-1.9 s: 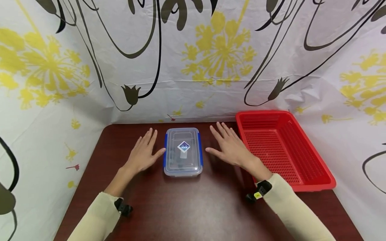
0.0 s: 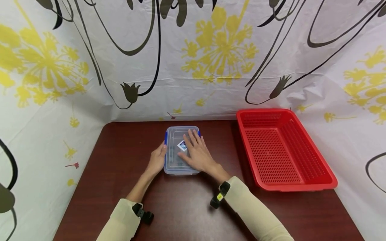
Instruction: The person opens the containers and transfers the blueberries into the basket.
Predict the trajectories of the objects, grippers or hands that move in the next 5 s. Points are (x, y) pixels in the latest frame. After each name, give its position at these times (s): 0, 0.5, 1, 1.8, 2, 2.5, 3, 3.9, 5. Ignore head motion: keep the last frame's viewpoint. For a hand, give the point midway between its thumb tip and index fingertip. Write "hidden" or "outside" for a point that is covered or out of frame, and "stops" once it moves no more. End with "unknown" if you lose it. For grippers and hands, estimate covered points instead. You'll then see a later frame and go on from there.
left hand: (169, 141) (169, 142) (167, 144) (166, 142) (170, 140) (184, 142) (191, 145) unknown

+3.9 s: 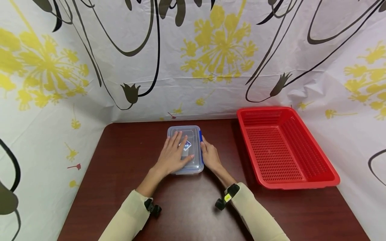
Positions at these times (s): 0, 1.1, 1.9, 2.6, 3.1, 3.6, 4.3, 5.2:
clear plastic lid with diamond label: (185, 149) (185, 149) (185, 149) (184, 149) (183, 149) (183, 146) (171, 141) (134, 147)
right hand: (205, 138) (206, 145) (204, 141) (199, 142) (198, 142) (197, 141) (185, 136) (148, 143)

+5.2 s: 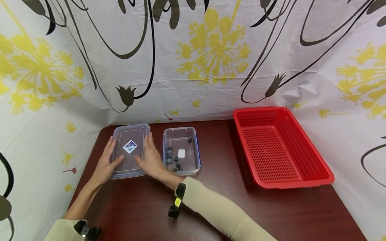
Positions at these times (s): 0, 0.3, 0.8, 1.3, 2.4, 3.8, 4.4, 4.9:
clear plastic lid with diamond label: (130, 150) (126, 154) (129, 159) stops
left hand: (123, 148) (119, 151) (123, 155) (124, 156) (124, 153) (167, 147) (171, 154) (171, 155)
right hand: (145, 146) (140, 150) (143, 155) (143, 157) (140, 171) (195, 155) (188, 154) (183, 161)

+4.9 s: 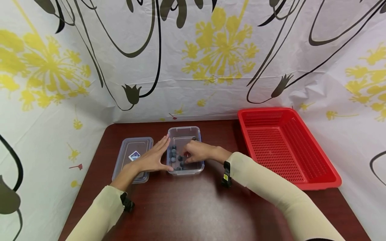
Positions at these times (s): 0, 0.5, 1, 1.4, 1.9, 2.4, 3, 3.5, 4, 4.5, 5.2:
blueberry: (182, 164) (182, 164) (182, 163) (182, 159) (192, 147) (214, 135) (246, 127) (260, 128) (259, 134) (258, 137) (257, 137)
right hand: (188, 160) (186, 163) (186, 162) (185, 158) (196, 148) (218, 137) (251, 128) (265, 129) (263, 136) (263, 137) (262, 124)

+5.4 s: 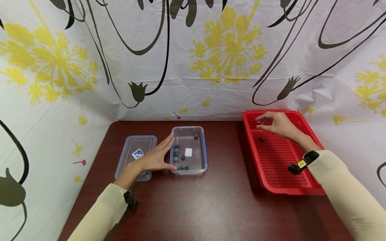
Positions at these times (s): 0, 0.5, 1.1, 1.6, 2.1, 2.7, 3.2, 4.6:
blueberry: (183, 158) (183, 158) (183, 158) (183, 158) (183, 158) (183, 157) (185, 153) (262, 130)
right hand: (261, 125) (230, 130) (201, 142) (189, 152) (189, 157) (188, 157) (189, 153) (267, 132)

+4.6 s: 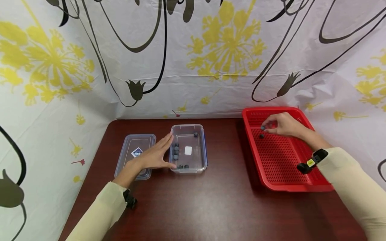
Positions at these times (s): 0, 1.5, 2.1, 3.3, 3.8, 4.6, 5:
blueberry: (262, 128) (270, 138) stops
right hand: (267, 130) (277, 135) (265, 125) (203, 145) (191, 163) stops

